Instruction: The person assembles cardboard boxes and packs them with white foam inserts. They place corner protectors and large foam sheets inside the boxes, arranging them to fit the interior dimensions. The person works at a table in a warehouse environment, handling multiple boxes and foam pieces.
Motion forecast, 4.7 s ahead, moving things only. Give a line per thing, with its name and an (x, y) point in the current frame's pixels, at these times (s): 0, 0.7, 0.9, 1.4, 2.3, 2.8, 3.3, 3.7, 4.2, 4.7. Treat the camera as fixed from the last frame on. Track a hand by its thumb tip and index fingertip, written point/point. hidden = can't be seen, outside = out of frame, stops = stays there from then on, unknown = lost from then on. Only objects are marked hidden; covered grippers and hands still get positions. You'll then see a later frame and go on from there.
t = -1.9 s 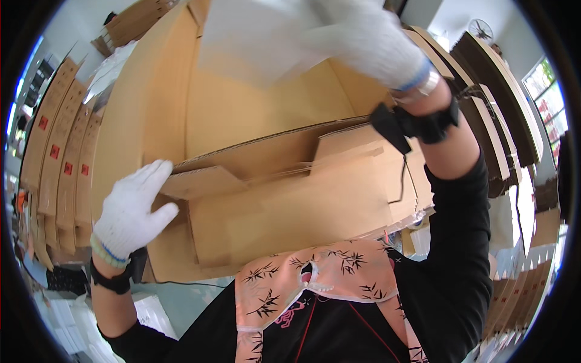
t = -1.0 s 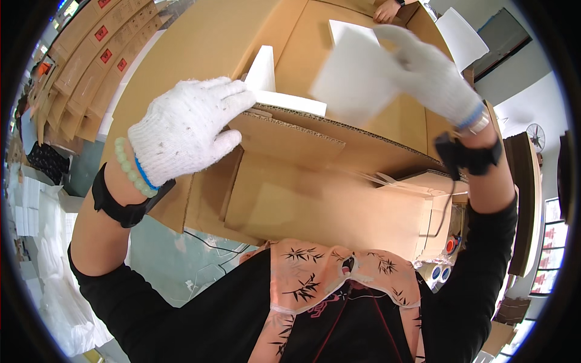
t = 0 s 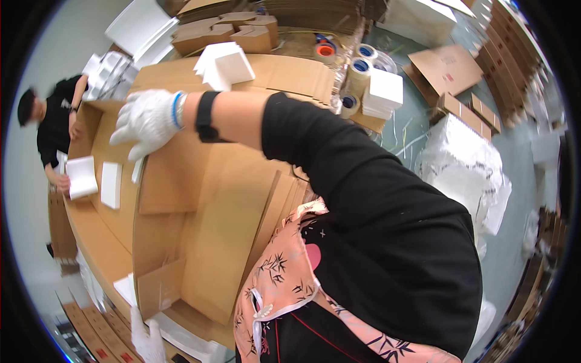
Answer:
small square white foam pad: (386, 88) (386, 88) (386, 88) (386, 88) (386, 88) (379, 84) (358, 17) (90, 74) (143, 143) (143, 143)
left hand: (152, 323)/(137, 307) (153, 313)/(135, 304) (163, 311)/(137, 306) (254, 221)/(227, 216) (265, 220)/(232, 220) (254, 220)/(225, 219) (277, 209)/(246, 204) (277, 231)/(246, 235) (301, 210)/(271, 207) (277, 199)/(249, 213)
right hand: (132, 159)/(116, 142) (216, 144)/(202, 121) (324, 76)/(318, 57) outside (395, 80)/(404, 82) (393, 92)/(397, 98) (385, 26)/(381, 24) (142, 11)/outside (141, 105)/(131, 110) (215, 67)/(180, 75)

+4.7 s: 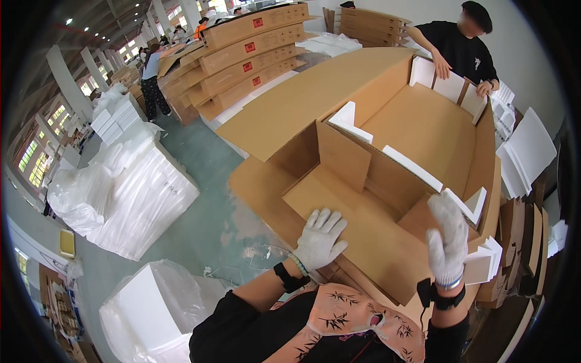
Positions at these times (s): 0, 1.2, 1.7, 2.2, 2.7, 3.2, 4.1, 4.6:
left hand: (344, 243)/(343, 221) (330, 210)/(334, 190) (333, 212)/(337, 194) (391, 271)/(406, 263) (501, 335)/(507, 329) (496, 344)/(504, 337) (495, 347)/(504, 339) (494, 346)/(499, 340)

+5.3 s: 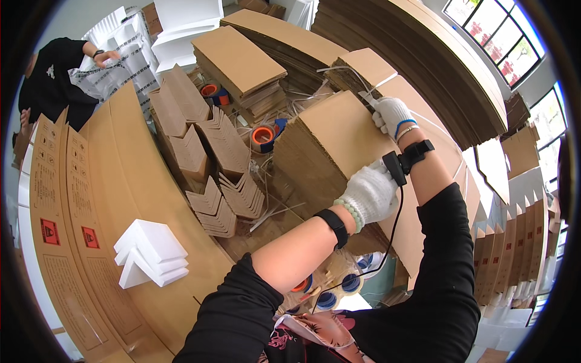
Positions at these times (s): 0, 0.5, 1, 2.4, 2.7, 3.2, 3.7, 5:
flat metal cutting blade: (369, 99) (388, 91) (350, 280) hidden hidden hidden hidden hidden
long foldable cardboard insert: (422, 113) (422, 113) (422, 113) hidden hidden (490, 258) (136, 282) (108, 320)
white plastic packing strap: (458, 171) (458, 171) (458, 171) hidden hidden hidden outside (98, 336)
left hand: (391, 192)/(392, 181) (393, 189)/(390, 186) (383, 181)/(386, 168) (162, 307)/(167, 287) (144, 317)/(146, 298) (131, 358)/(130, 340) unknown
right hand: (375, 101)/(373, 111) (397, 96)/(392, 100) (355, 285)/(352, 292) (460, 210)/(467, 205) (459, 212)/(464, 216) (488, 267)/(496, 261) outside/(305, 345) outside/(163, 360)

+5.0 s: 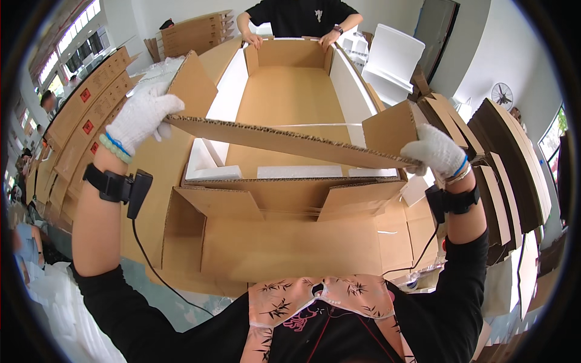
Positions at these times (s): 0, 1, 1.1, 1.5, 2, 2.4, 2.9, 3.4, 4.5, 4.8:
long foldable cardboard insert: (290, 143) (312, 165) (309, 163) (299, 167) (227, 129) stops
white plastic packing strap: (313, 124) (416, 170) (432, 155) (362, 170) (289, 184) (170, 249) hidden hidden hidden hidden
large white foam sheet: hidden hidden hidden hidden outside outside outside (98, 336) (200, 56) (200, 69)
left hand: (180, 99)/(182, 101) (275, 169)/(273, 166) (275, 170)/(269, 169) (275, 168)/(258, 172) (109, 351)/(104, 354) outside outside outside (143, 250)/(141, 252) (151, 264)/(148, 265)
right hand: (403, 148)/(409, 154) (433, 132)/(431, 121) (471, 112)/(470, 102) (461, 144)/(454, 122) (314, 225)/(301, 225) (187, 310)/(158, 307) (120, 347)/(126, 337) (82, 247)/(90, 247) (262, 80)/(256, 75) (281, 99)/(262, 81)

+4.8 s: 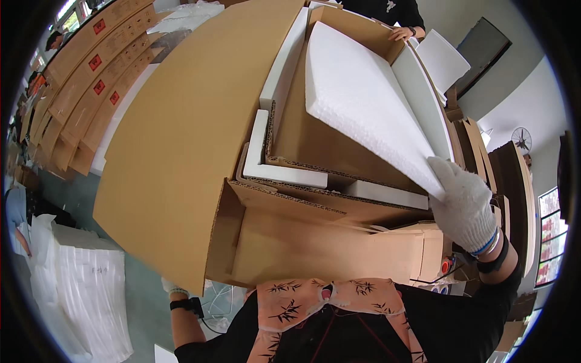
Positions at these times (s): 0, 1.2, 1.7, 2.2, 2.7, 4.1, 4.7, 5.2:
large white foam sheet: (363, 100) (366, 105) (349, 92) (355, 96) (373, 211) hidden hidden hidden
clear plastic foam wrapping bag: outside outside outside outside outside (199, 362) (181, 349) (194, 345)
left hand: (183, 264)/(176, 262) (194, 303)/(191, 304) (223, 337)/(219, 338) (218, 327)/(213, 328) (217, 357)/(207, 352) (241, 355)/(231, 358) (265, 353)/(254, 354) (254, 341)/(241, 343)
right hand: (439, 190)/(431, 164) (416, 184)/(409, 185) (342, 160)/(330, 153) (338, 166)/(327, 160) (423, 315)/(404, 313) (174, 344)/(170, 344) (192, 342)/(191, 344) (222, 334)/(213, 334)

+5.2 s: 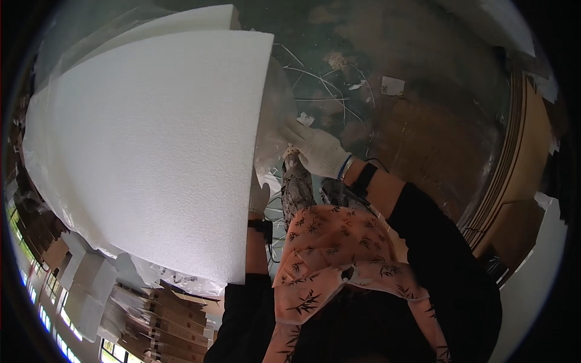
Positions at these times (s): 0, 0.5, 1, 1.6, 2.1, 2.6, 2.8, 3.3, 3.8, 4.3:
large white foam sheet: (154, 150) outside stops
clear plastic foam wrapping bag: (277, 118) (315, 155) hidden hidden hidden hidden hidden hidden hidden hidden
large cardboard box with lid flap: hidden (509, 252) (510, 259) (515, 259) (516, 250) (496, 179) (500, 177) (508, 169) (508, 189) (506, 213)
brown cardboard corner protector: hidden hidden hidden hidden hidden (444, 335) (444, 335) (444, 335) (439, 338) (473, 337)
left hand: (268, 184)/(251, 163) (358, 233)/(352, 206) (496, 258)/(517, 258) (544, 275)/(550, 253) unknown
right hand: (297, 151)/(285, 132) (420, 226)/(421, 208) (441, 303)/(452, 297) (474, 304)/(484, 304) (474, 298)/(482, 299) (473, 304)/(482, 304) (452, 324)/(460, 327) (422, 318)/(424, 320) (423, 324)/(421, 325) (447, 322)/(450, 321)

